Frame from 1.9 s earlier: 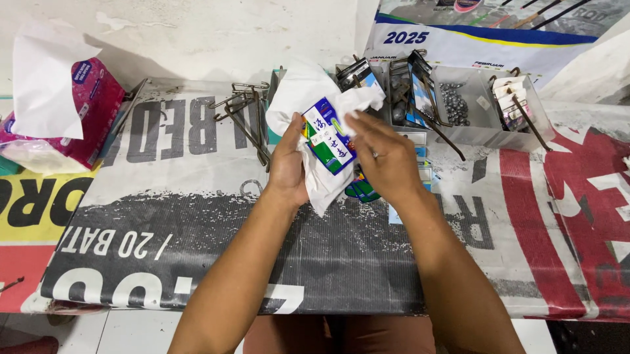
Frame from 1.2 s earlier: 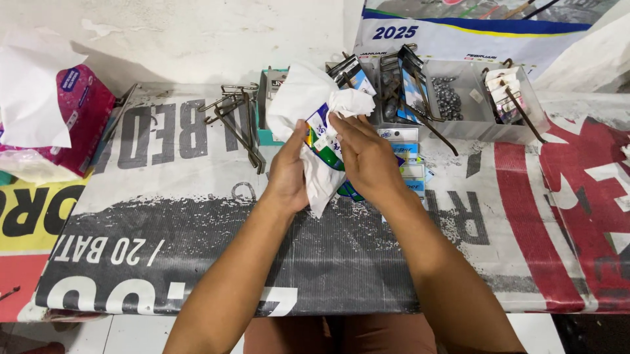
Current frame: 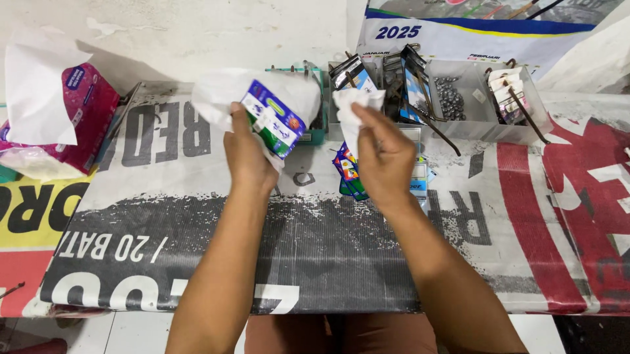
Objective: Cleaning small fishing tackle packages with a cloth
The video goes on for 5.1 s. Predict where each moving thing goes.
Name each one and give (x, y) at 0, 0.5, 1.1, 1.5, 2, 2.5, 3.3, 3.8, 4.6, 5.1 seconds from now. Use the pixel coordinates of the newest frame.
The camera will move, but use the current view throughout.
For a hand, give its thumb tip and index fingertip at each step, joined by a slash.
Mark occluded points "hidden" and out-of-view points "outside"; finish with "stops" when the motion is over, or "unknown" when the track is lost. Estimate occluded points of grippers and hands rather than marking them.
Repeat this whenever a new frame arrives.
blue and green hook packet: (273, 119) (294, 136) (328, 119) (336, 111) (371, 151) (360, 163) stops
large white tissue: (241, 98) (277, 118) (301, 127) (300, 130) (252, 116) (295, 135) hidden hidden hidden hidden
crumpled white tissue: (354, 110) (349, 140) (343, 174) (348, 175) (416, 184) (394, 154) (297, 209) (278, 204) (278, 202) (305, 160)
left hand: (236, 105)/(250, 120) (265, 123)/(268, 123) (330, 129)/(325, 130) (324, 122)/(318, 140) (207, 89)/(244, 84) (283, 108)/(298, 134) (234, 124)/(224, 130) (240, 133)/(229, 137) (233, 126)/(226, 135) (204, 107)/(197, 94)
right hand: (365, 128)/(353, 107) (317, 150)/(304, 139) (340, 128)/(337, 126) (342, 126)/(340, 134) (390, 146)/(405, 162) (408, 92)/(399, 129) (306, 198)/(297, 180) (282, 208)/(263, 183) (269, 239)/(271, 194) (315, 171)/(298, 156)

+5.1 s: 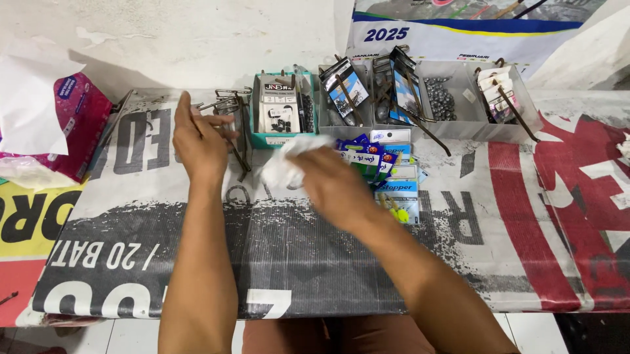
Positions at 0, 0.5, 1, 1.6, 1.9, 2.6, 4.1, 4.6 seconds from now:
crumpled white tissue: (293, 162) (359, 155) (340, 167) (330, 163) (315, 168) (525, 84) (401, 201) (385, 212)
rusty metal display hook: (509, 103) (509, 103) (509, 103) (509, 103) (509, 103) (509, 103) (326, 120) (333, 129)
pink and white hook packet: hidden hidden hidden hidden hidden hidden (351, 170) (359, 186)
left hand: (193, 111)/(186, 98) (235, 115)/(243, 106) (253, 118)/(263, 110) (259, 123)/(267, 119) (260, 120)/(268, 119) (267, 119)/(272, 117) (297, 129)/(294, 107) (297, 125)/(296, 118)
right hand: (304, 173)/(287, 159) (328, 191)/(344, 154) (334, 185)/(328, 170) (337, 182)/(329, 182) (333, 175)/(329, 166) (504, 81)/(518, 118) (384, 197)/(390, 182) (368, 204)/(372, 194)

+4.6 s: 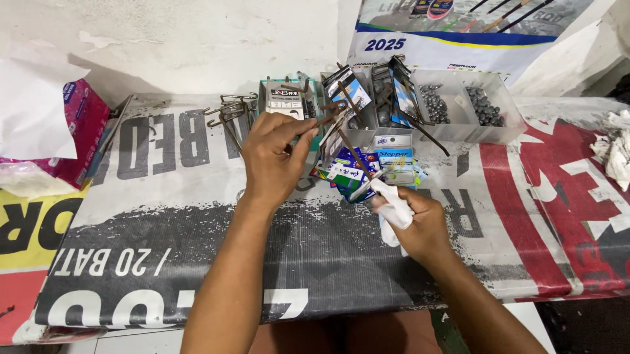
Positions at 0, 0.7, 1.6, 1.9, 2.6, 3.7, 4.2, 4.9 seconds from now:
crumpled white tissue: (393, 210) (367, 138) (354, 170) (360, 175) (349, 162) (498, 145) (358, 279) (351, 291)
rusty metal display hook: (340, 133) (327, 140) (308, 142) (276, 115) (260, 109) (484, 101) (478, 107) (478, 107)
pink and white hook packet: (365, 187) (356, 209) (340, 263) stops
pink and white hook packet: (332, 136) (321, 136) (316, 186) (323, 190) (324, 196) stops
left hand: (314, 128)/(314, 121) (298, 117)/(299, 114) (274, 111)/(275, 105) (241, 103)/(238, 100) (218, 100)/(215, 96) (292, 118)/(303, 111) (294, 114)/(291, 121) (293, 114)/(292, 121)
right hand: (377, 203)/(380, 193) (345, 134)/(346, 98) (327, 165)/(319, 155) (340, 174)/(333, 164) (333, 170)/(331, 146) (483, 125)/(491, 134) (361, 295)/(339, 258) (365, 291)/(339, 279)

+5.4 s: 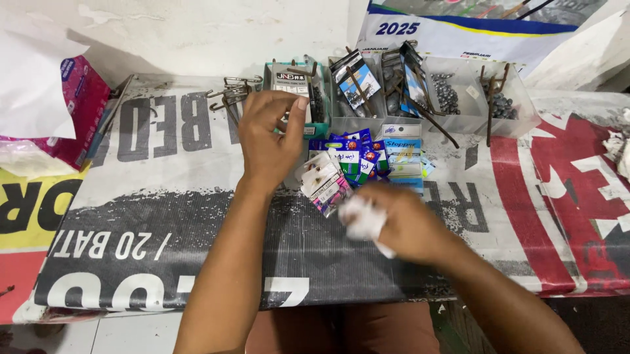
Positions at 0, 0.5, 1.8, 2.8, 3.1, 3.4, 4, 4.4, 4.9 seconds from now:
crumpled white tissue: (365, 221) (366, 146) (341, 138) (342, 144) (335, 158) (341, 143) (348, 136) (341, 131) (335, 128)
pink and white hook packet: (350, 208) (342, 125) (340, 119) (337, 132) (339, 135) (340, 137) (343, 142) (339, 140) (334, 137)
left hand: (303, 98)/(307, 110) (360, 142)/(354, 89) (316, 112)/(343, 116) (339, 129)/(352, 110) (328, 115)/(356, 110) (323, 115)/(349, 106) (323, 115)/(347, 105) (304, 105)/(339, 102) (310, 108)/(336, 101)
right hand: (364, 236)/(348, 219) (350, 119)/(350, 114) (354, 129)/(338, 124) (363, 145)/(346, 127) (352, 157)/(328, 145) (363, 145)/(340, 133) (371, 135)/(354, 121) (326, 143)/(316, 134) (348, 135)/(341, 112)

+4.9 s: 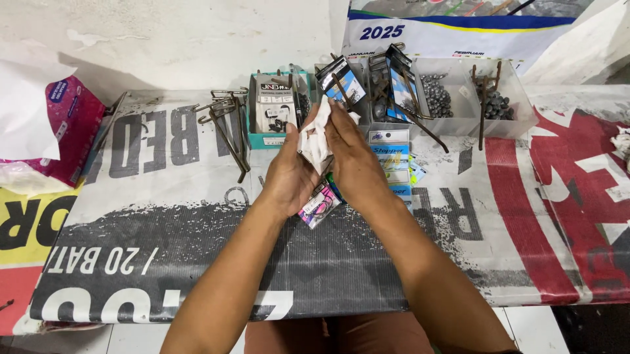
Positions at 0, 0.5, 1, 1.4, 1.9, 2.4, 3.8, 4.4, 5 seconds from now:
crumpled white tissue: (318, 136) (337, 123) (307, 140) (336, 122) (340, 135) (350, 125) (318, 118) (331, 123) (362, 124)
pink and white hook packet: (311, 147) (307, 143) (306, 137) (304, 132) (314, 158) (323, 122) (314, 163) (323, 161) (334, 151)
left hand: (288, 117)/(319, 108) (290, 121)/(309, 104) (270, 107)/(299, 97) (279, 115)/(306, 109) (303, 123)/(321, 102) (326, 131)/(310, 102) (308, 133)/(329, 124) (316, 126)/(333, 172) (324, 144)/(317, 154)
right hand: (331, 142)/(324, 119) (356, 138)/(344, 108) (298, 170)/(284, 159) (333, 140)/(314, 122) (328, 143)/(325, 133) (341, 133)/(345, 132) (327, 145)/(306, 130) (320, 152)/(320, 132) (342, 129)/(345, 128)

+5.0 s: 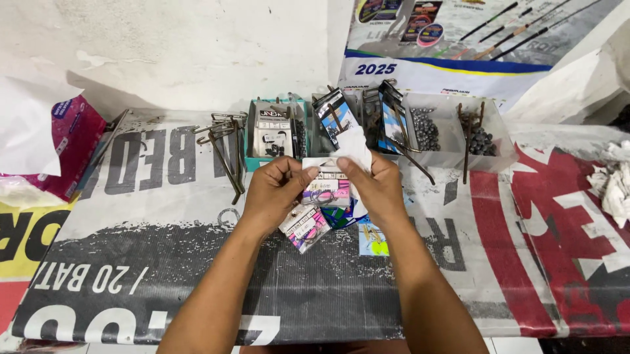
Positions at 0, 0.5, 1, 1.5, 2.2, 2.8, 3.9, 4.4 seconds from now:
crumpled white tissue: (353, 155) (380, 155) (391, 143) (311, 154) (303, 152) (293, 168) (293, 177) (299, 156)
pink and white hook packet: (326, 182) (362, 187) (357, 188) stops
pink and white hook packet: (304, 225) (303, 218) (304, 219) (303, 188) (298, 192) hidden hidden (282, 177)
left hand: (317, 173)/(310, 182) (295, 207)/(279, 209) (288, 219)/(282, 221) (297, 163)/(296, 167) (271, 152)/(309, 142) (254, 151)/(307, 134) (264, 148)/(291, 129) (260, 147)/(290, 126)
right hand: (334, 159)/(338, 158) (368, 174)/(384, 185) (412, 143)/(398, 159) (326, 175)/(319, 161) (310, 179)/(301, 164) (296, 196)/(280, 189) (284, 206)/(278, 199) (311, 191)/(296, 164)

